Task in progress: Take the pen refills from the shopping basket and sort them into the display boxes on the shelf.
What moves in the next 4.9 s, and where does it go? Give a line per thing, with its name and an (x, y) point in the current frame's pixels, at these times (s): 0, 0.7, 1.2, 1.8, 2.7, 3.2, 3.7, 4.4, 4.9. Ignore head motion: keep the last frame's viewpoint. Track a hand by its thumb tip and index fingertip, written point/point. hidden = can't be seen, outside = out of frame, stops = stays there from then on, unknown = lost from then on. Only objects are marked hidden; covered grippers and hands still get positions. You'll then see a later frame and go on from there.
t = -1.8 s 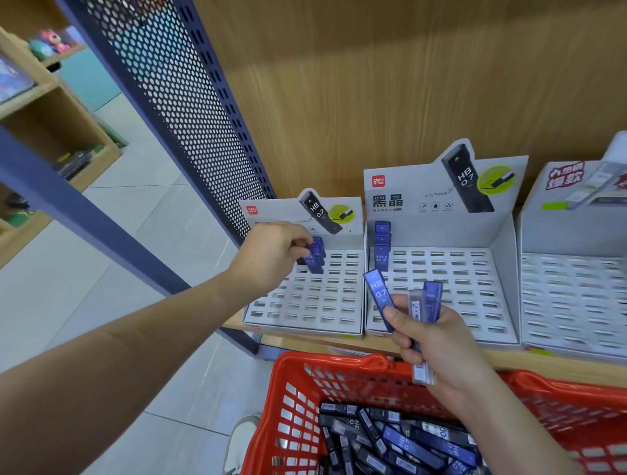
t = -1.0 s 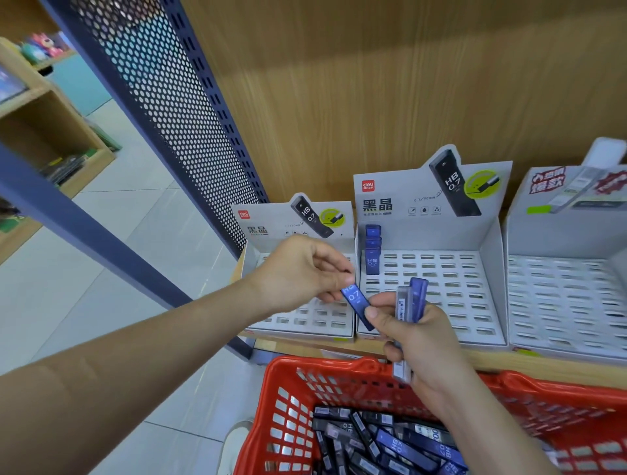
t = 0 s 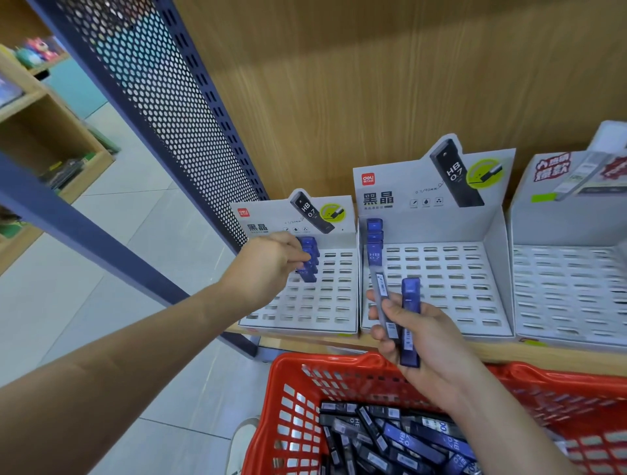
translucent grey lead refill case: (385, 304) (386, 296) (412, 300) (395, 235) stops
blue lead refill case: (410, 321) (427, 296) (436, 297) (459, 293) (455, 299) (449, 291) (365, 256) (374, 260) (374, 261)
left hand: (296, 265)/(305, 260) (367, 281)/(374, 265) (390, 265)/(407, 248) (396, 214)/(389, 217) (375, 225)/(379, 231) (435, 270)/(440, 255) (365, 243)/(366, 230) (371, 246)/(370, 240) (400, 437)/(409, 425)
right hand: (376, 303)/(362, 297) (377, 304)/(382, 302) (406, 282)/(381, 284) (458, 272)/(441, 265) (455, 287)/(447, 282) (448, 277)/(427, 278) (435, 315)/(433, 280) (431, 321)/(426, 292) (506, 453)/(495, 439)

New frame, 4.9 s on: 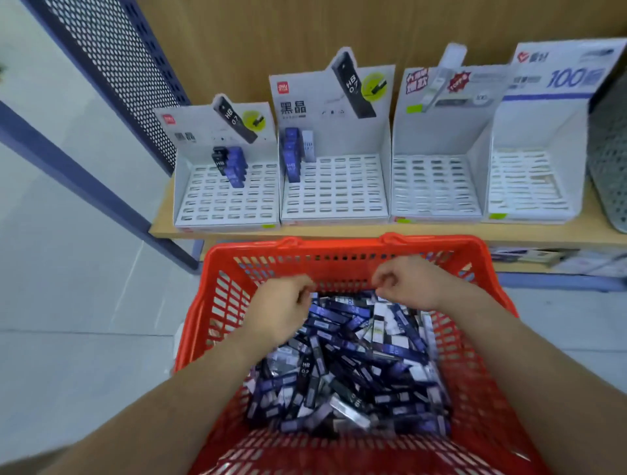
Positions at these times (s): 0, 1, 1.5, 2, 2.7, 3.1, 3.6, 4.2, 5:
black lead refill case: hidden hidden (299, 333) (305, 287) (277, 243) (298, 241) (264, 191) (289, 177) (321, 126)
black lead refill case: hidden hidden hidden hidden (272, 280) (287, 307) (294, 263) (338, 209) (374, 164)
translucent grey lead refill case: hidden hidden hidden (299, 353) (259, 334) (276, 356) hidden hidden (356, 195)
black lead refill case: hidden hidden hidden (345, 314) (368, 249) (357, 233) (323, 233) (357, 201) (387, 173)
clear refill case with white cap: hidden hidden (313, 380) (327, 331) (380, 297) (366, 277) (331, 301) (321, 271) (372, 207)
left hand: (307, 289)/(315, 284) (333, 387)/(335, 368) (312, 336)/(318, 335) (318, 276)/(322, 277) (283, 235)/(297, 241) (319, 237)/(329, 251) (274, 160)/(286, 169) (291, 150)/(301, 162) (319, 113)/(328, 108)
right hand: (376, 290)/(373, 286) (346, 352)/(357, 318) (355, 377)/(354, 355) (325, 317)/(315, 308) (348, 253)/(340, 268) (309, 262)/(315, 256) (285, 243)/(271, 259) (271, 238)/(275, 248) (357, 175)/(351, 177)

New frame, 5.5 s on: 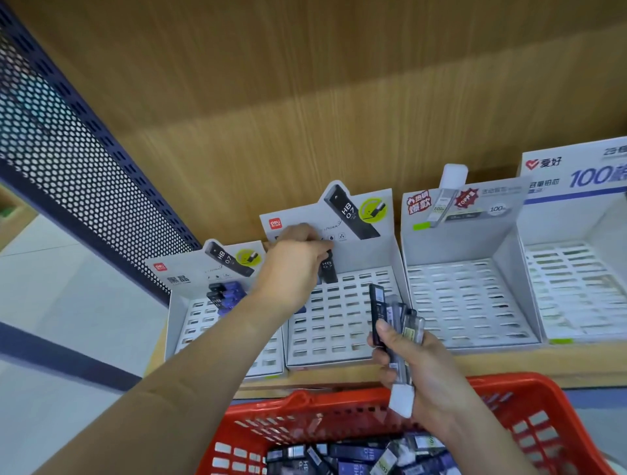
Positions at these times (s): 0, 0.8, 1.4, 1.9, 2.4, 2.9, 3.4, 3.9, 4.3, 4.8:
black lead refill case: (378, 313) (303, 324) (197, 306) (211, 308) stops
black lead refill case: hidden (352, 317) (278, 325) (287, 337) (287, 337) (267, 329) (253, 325) (192, 313) (211, 318) (214, 317)
translucent grey lead refill case: (396, 338) (350, 344) (268, 342) (276, 352) (273, 349) (278, 368) (286, 340) (292, 344) (286, 346) (292, 350)
black lead refill case: (409, 319) (364, 316) (291, 317) (300, 328) (303, 325) (297, 333) (299, 323) (313, 331) stops
clear refill case with white cap: (407, 366) (370, 377) (302, 368) (312, 378) (315, 377) (321, 380) (310, 377) (316, 378) (315, 383) (321, 388)
left hand: (317, 251)/(324, 244) (289, 306)/(283, 302) (188, 298)/(195, 289) (198, 295)/(207, 289) (211, 279)/(215, 272) (264, 302)/(263, 303) (238, 325)/(249, 304) (184, 308)/(190, 294) (202, 311)/(210, 299) (202, 313)/(212, 299)
right hand: (372, 327)/(371, 328) (327, 331)/(316, 330) (259, 330)/(258, 335) (265, 353)/(267, 350) (265, 353)/(268, 353) (268, 374)/(268, 365) (259, 351)/(265, 347) (280, 336)/(276, 335) (276, 340)/(273, 338) (282, 343)/(272, 346)

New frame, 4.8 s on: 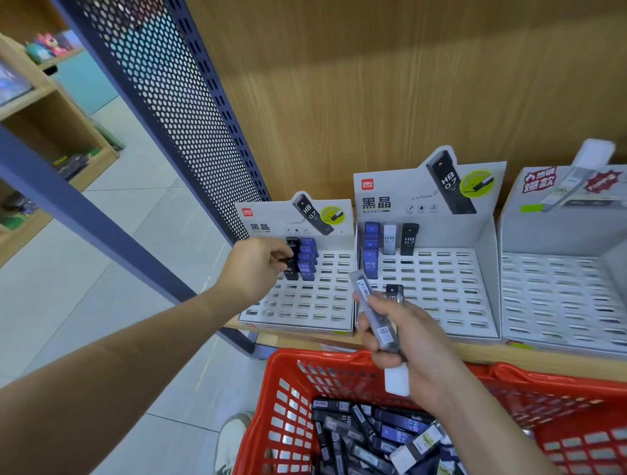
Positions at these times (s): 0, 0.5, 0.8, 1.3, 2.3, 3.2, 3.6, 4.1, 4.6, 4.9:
translucent grey lead refill case: (373, 309) (369, 286) (359, 264) (382, 245) (391, 246) stops
black lead refill case: (395, 295) (395, 315) (408, 289) (452, 285) (478, 285) (288, 247) (283, 275) (289, 279) hidden hidden
clear refill case with white cap: (395, 351) (403, 340) (411, 338) (444, 327) (456, 302) (421, 305) (399, 313) (390, 305) (448, 285) outside
left hand: (280, 262)/(289, 251) (354, 290)/(353, 294) (367, 286)/(362, 283) (375, 225)/(379, 213) (389, 230)/(393, 232) (277, 236)/(285, 233) (272, 262)/(277, 258) (279, 266)/(282, 267) (459, 248)/(538, 201) outside
right hand: (363, 301)/(350, 302) (382, 276)/(350, 302) (368, 296)/(374, 300) (418, 289)/(414, 277) (452, 280)/(434, 281) (420, 288)/(398, 304) (394, 306)/(381, 301) (388, 313)/(389, 297) (461, 273)/(442, 264) outside

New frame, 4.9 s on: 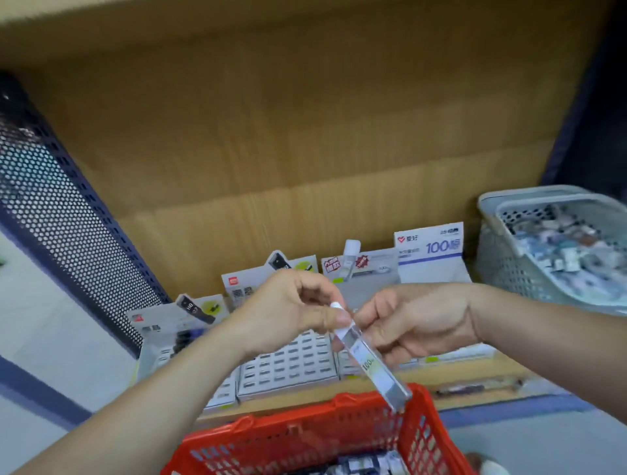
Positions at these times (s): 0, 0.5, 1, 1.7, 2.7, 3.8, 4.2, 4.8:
clear refill case with white cap: (370, 358) (420, 278) (418, 287) (406, 270) (390, 292) stops
left hand: (352, 323)/(344, 313) (417, 265)/(422, 270) (418, 273)/(409, 280) (399, 252)/(403, 249) (381, 291)/(389, 286) outside outside outside
right hand: (358, 351)/(335, 354) (460, 367)/(446, 350) (467, 396)/(451, 368) (457, 367)/(449, 342) (420, 369)/(411, 357) outside/(369, 457) outside (329, 460)/outside

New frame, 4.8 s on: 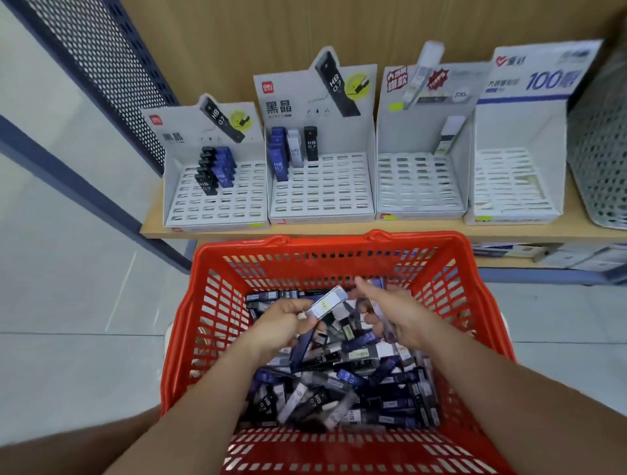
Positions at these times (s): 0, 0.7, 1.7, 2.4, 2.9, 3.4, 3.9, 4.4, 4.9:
clear refill case with white cap: (324, 305) (319, 194) (417, 121) (434, 129) (430, 135) stops
blue lead refill case: (303, 344) (301, 233) (433, 186) (440, 193) (438, 186) (384, 170) (316, 175) (269, 158) (277, 165)
translucent grey lead refill case: (383, 318) (342, 260) (417, 224) (425, 219) (432, 224) (409, 223) (356, 231) (338, 204) (340, 210)
blue lead refill case: (377, 288) (334, 218) (446, 193) (449, 207) (454, 199) (411, 168) (351, 181) (354, 203) (355, 211)
left hand: (316, 318)/(320, 304) (305, 203)/(310, 186) (413, 106)/(425, 85) (439, 113)/(442, 108) (445, 126)/(443, 135) (378, 133)/(368, 138) (298, 149)/(297, 143) (261, 146)/(263, 145) (279, 154)/(276, 150)
right hand: (352, 280)/(350, 300) (294, 231)/(289, 224) (423, 170)/(423, 175) (445, 174)/(440, 167) (444, 170)/(419, 175) (390, 152)/(363, 168) (321, 175)/(310, 187) (331, 185)/(327, 176) (337, 186)/(329, 179)

